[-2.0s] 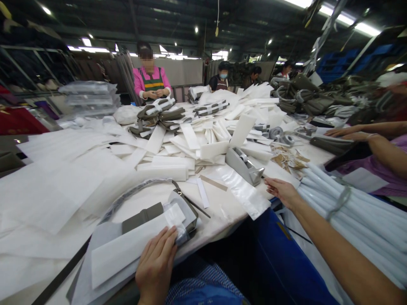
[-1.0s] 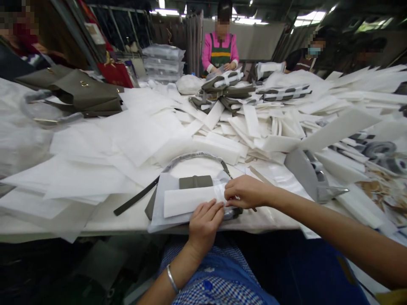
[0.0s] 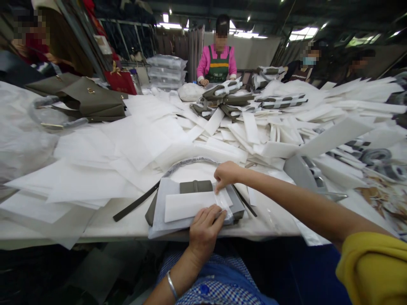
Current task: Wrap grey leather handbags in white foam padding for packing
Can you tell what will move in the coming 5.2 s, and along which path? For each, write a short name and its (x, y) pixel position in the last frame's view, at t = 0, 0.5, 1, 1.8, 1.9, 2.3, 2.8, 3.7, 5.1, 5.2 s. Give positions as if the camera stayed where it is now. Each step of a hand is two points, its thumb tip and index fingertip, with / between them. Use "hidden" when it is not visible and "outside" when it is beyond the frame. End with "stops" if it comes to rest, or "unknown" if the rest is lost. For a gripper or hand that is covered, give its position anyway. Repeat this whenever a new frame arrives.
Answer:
grey handbag wrapped in white foam: (193, 203) (193, 203) (193, 203) (197, 203) (197, 203) (189, 189) (200, 186) (202, 182) (207, 175) (216, 178)
clear plastic strip: hidden hidden hidden hidden hidden hidden (300, 204) (245, 222) (215, 230) (209, 236)
left hand: (222, 219)/(227, 213) (223, 220)/(229, 213) (220, 225)/(227, 216) (173, 226)/(183, 216) (174, 227)/(183, 216) (171, 221)/(168, 209) (180, 213)/(179, 199) (182, 207)/(180, 193) (186, 202)/(182, 189) (190, 206)/(191, 194)
right hand: (216, 189)/(221, 182) (213, 192)/(208, 179) (229, 221)/(221, 203) (217, 242)/(217, 234) (216, 242)/(218, 236) (218, 241)/(216, 227) (290, 203)/(285, 198) (251, 231)/(245, 222) (194, 217)/(201, 195) (192, 221)/(197, 199)

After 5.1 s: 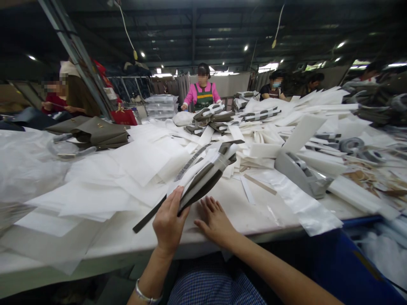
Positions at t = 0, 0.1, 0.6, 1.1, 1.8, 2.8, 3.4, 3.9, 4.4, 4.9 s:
grey handbag wrapped in white foam: (202, 174) (209, 174) (221, 204) (217, 206) (225, 202) stops
clear plastic strip: (219, 233) (213, 237) (209, 252) (201, 178) (192, 185) (202, 209) (207, 219) (209, 228) (208, 230) (207, 247)
left hand: (186, 202)/(182, 187) (190, 204)/(189, 189) (207, 234)/(216, 223) (205, 235)/(215, 223) (204, 234)/(214, 222) (203, 234)/(206, 218) (203, 233)/(207, 219) (205, 230)/(206, 214) stops
right hand: (197, 220)/(202, 199) (195, 223)/(198, 202) (212, 189)/(209, 189) (191, 179)/(194, 181) (194, 198)/(192, 197) (207, 197)/(204, 192) (200, 207)/(199, 209) (228, 256)/(213, 253) (209, 261)/(201, 263) outside/(210, 301)

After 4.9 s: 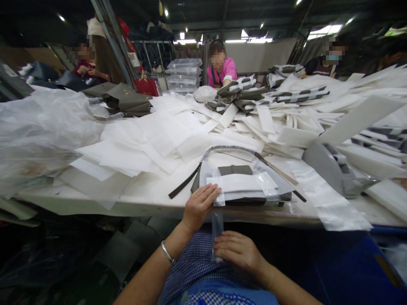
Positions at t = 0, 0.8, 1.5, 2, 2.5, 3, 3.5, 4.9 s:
clear plastic strip: (218, 216) (217, 194) (222, 199) (223, 199) (222, 200) (222, 193) (222, 190) (223, 202)
left hand: (215, 201)/(221, 189) (215, 200)/(219, 186) (212, 194)/(219, 181) (215, 198)/(223, 189) (216, 198)/(224, 189) (217, 199)/(223, 187) (215, 198)/(225, 193) (215, 200)/(225, 194)
right hand: (223, 262)/(216, 255) (223, 202)/(218, 202) (230, 212)/(220, 211) (228, 192)/(222, 188) (215, 172)/(214, 172) (224, 200)/(217, 179) (226, 198)/(217, 178) (232, 208)/(221, 207)

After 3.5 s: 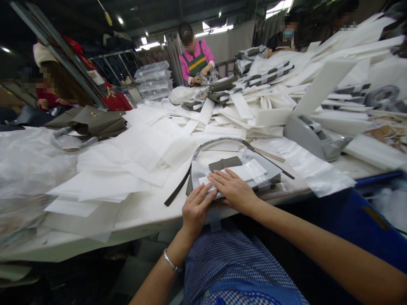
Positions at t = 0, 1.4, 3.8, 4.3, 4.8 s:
grey handbag wrapped in white foam: (232, 175) (232, 175) (228, 175) (226, 175) (222, 176)
clear plastic strip: (215, 188) (217, 201) (212, 184) (213, 186) (213, 189)
right hand: (221, 195)/(207, 178) (225, 206)/(214, 208) (351, 152)/(353, 157) (319, 179)/(305, 179) (213, 185)/(218, 184)

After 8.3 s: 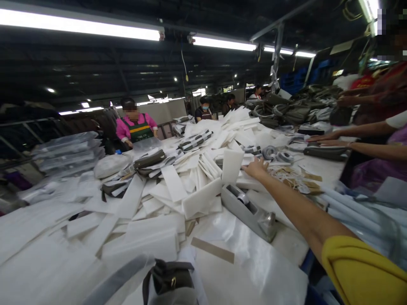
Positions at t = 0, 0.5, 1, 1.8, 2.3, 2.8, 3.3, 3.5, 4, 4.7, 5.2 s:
coiled strap in plastic wrap: (249, 161) (256, 150) (232, 179) outside hidden hidden outside outside outside hidden hidden
white and brown paper strip: (200, 284) (200, 284) (200, 284) (200, 284) (200, 284) (200, 284) (193, 271) (187, 281) outside hidden hidden
right hand: (242, 167)/(247, 166) (257, 141)/(257, 146) (245, 163)/(241, 169) outside unknown

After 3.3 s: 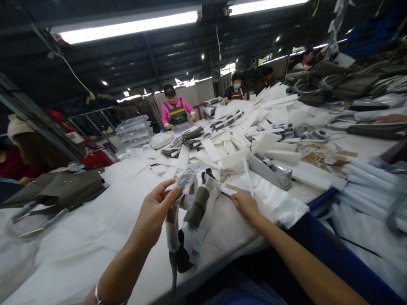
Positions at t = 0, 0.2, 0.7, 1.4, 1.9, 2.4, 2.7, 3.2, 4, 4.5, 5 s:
coiled strap in plastic wrap: (186, 186) (183, 185) (188, 182) (191, 184) (188, 185) (187, 184) (187, 186) (188, 192) (190, 194) (183, 192) (184, 190)
white and brown paper strip: (228, 196) (227, 191) (204, 193) (196, 192) (184, 193) (190, 191) (187, 193) (185, 192) (189, 193) (185, 193) (185, 190)
left hand: (180, 186)/(178, 178) (178, 186)/(177, 179) (187, 186)/(184, 179) (190, 191)/(187, 181) (187, 190)/(178, 176) (183, 189)/(184, 187) (185, 191)/(186, 183) (182, 195)/(187, 188) (187, 203)/(185, 185) (187, 195)/(178, 185) (186, 191)/(177, 183)
right hand: (233, 198)/(231, 201) (234, 194)/(233, 197) (212, 194)/(210, 197) (196, 191)/(190, 193) (188, 187)/(186, 191) (200, 182)/(192, 188) (189, 194)/(188, 194) (186, 195)/(194, 201) (189, 197)/(192, 199) (258, 165)/(257, 163) (283, 159)/(287, 167)

